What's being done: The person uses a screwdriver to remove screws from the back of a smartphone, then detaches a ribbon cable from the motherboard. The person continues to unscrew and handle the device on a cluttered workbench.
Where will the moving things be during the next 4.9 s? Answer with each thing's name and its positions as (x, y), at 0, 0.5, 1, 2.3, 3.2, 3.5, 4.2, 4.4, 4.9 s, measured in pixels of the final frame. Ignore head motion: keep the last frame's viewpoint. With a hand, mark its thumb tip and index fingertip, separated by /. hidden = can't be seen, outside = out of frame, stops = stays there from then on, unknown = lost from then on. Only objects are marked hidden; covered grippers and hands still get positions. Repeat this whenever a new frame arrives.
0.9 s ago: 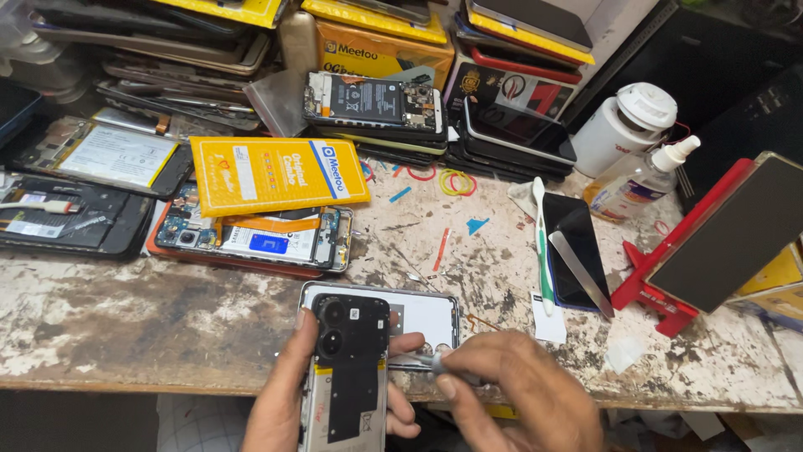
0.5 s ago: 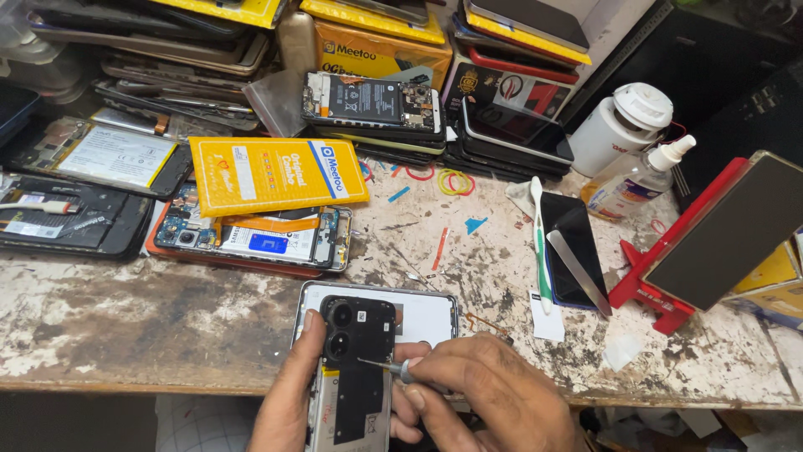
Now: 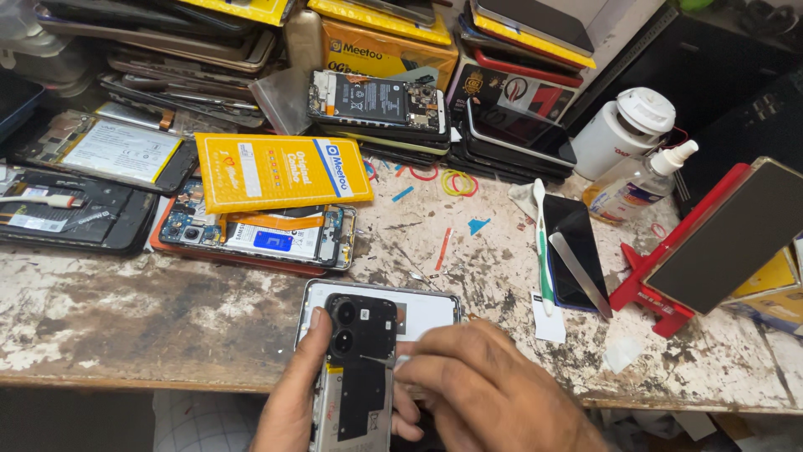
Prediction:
black smartphone with exposed battery and dual cameras: (356, 390) (358, 386) (359, 387) (357, 388) (359, 391) (362, 387) (357, 368) (358, 362) (349, 357)
silver precision screwdriver: (404, 365) (408, 360) (433, 356) (395, 367) (410, 352) (392, 341) (392, 314) (402, 317) (489, 306)
left hand: (314, 311)/(396, 319) (311, 310)/(392, 319) (312, 311)/(401, 320) (307, 303)/(381, 293) (327, 298)/(410, 291) (318, 300)/(409, 334) (313, 279)/(399, 292) (312, 274)/(402, 314) (292, 270)/(395, 276)
right hand: (425, 382)/(418, 359) (418, 392)/(426, 347) (426, 358)/(438, 321) (384, 391)/(397, 349) (400, 373)/(394, 328) (396, 361)/(397, 307) (384, 340)/(388, 292) (397, 339)/(393, 309) (488, 320)/(501, 296)

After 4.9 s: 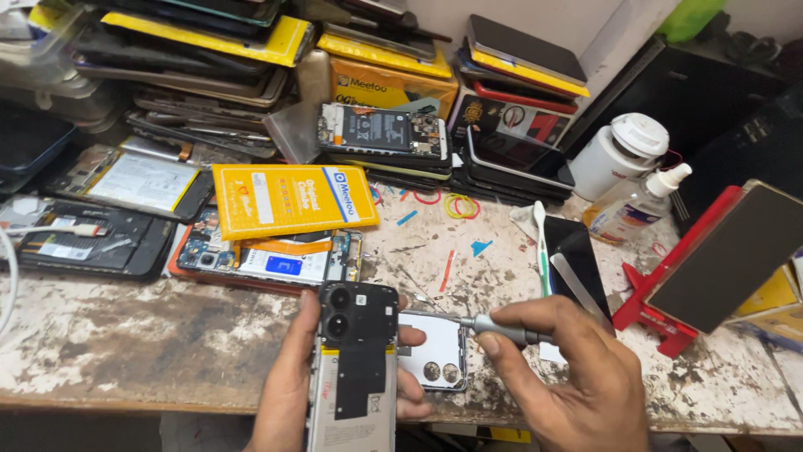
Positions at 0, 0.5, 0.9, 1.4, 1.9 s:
black smartphone with exposed battery and dual cameras: (356, 379) (322, 340) (283, 331) (131, 335) (238, 309)
silver precision screwdriver: (492, 328) (601, 359) (650, 383) (600, 377) (604, 383)
left hand: (301, 294)/(400, 298) (258, 301)/(340, 266) (191, 335)/(284, 275) (27, 339)/(168, 258) (175, 289)/(252, 235)
right hand: (490, 342)/(503, 318) (596, 364)/(628, 355) (649, 381)/(676, 376) (601, 370)/(624, 371) (603, 382)/(632, 378)

